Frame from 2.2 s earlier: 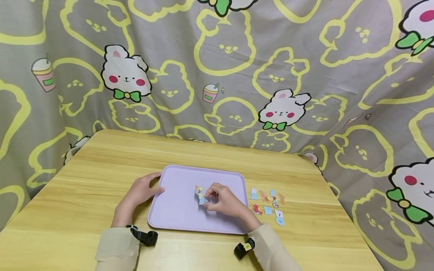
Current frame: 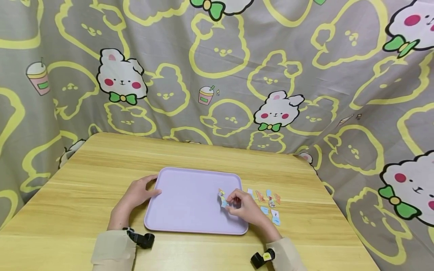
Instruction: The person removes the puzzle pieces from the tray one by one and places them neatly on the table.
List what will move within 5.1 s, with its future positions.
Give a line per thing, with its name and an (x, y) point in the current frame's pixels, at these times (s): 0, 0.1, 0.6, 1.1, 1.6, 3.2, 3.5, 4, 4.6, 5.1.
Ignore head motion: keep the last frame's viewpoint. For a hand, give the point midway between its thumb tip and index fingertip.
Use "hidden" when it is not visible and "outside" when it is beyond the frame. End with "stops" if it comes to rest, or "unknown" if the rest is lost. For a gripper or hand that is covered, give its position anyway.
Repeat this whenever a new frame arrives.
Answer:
blue and yellow puzzle piece: (222, 198) (225, 198) (231, 198) (240, 200) (250, 201) (275, 210) (278, 211) (283, 214) stops
right hand: (227, 208) (229, 208) (236, 208) (245, 209) (254, 210) (281, 219) (284, 220) (288, 222) stops

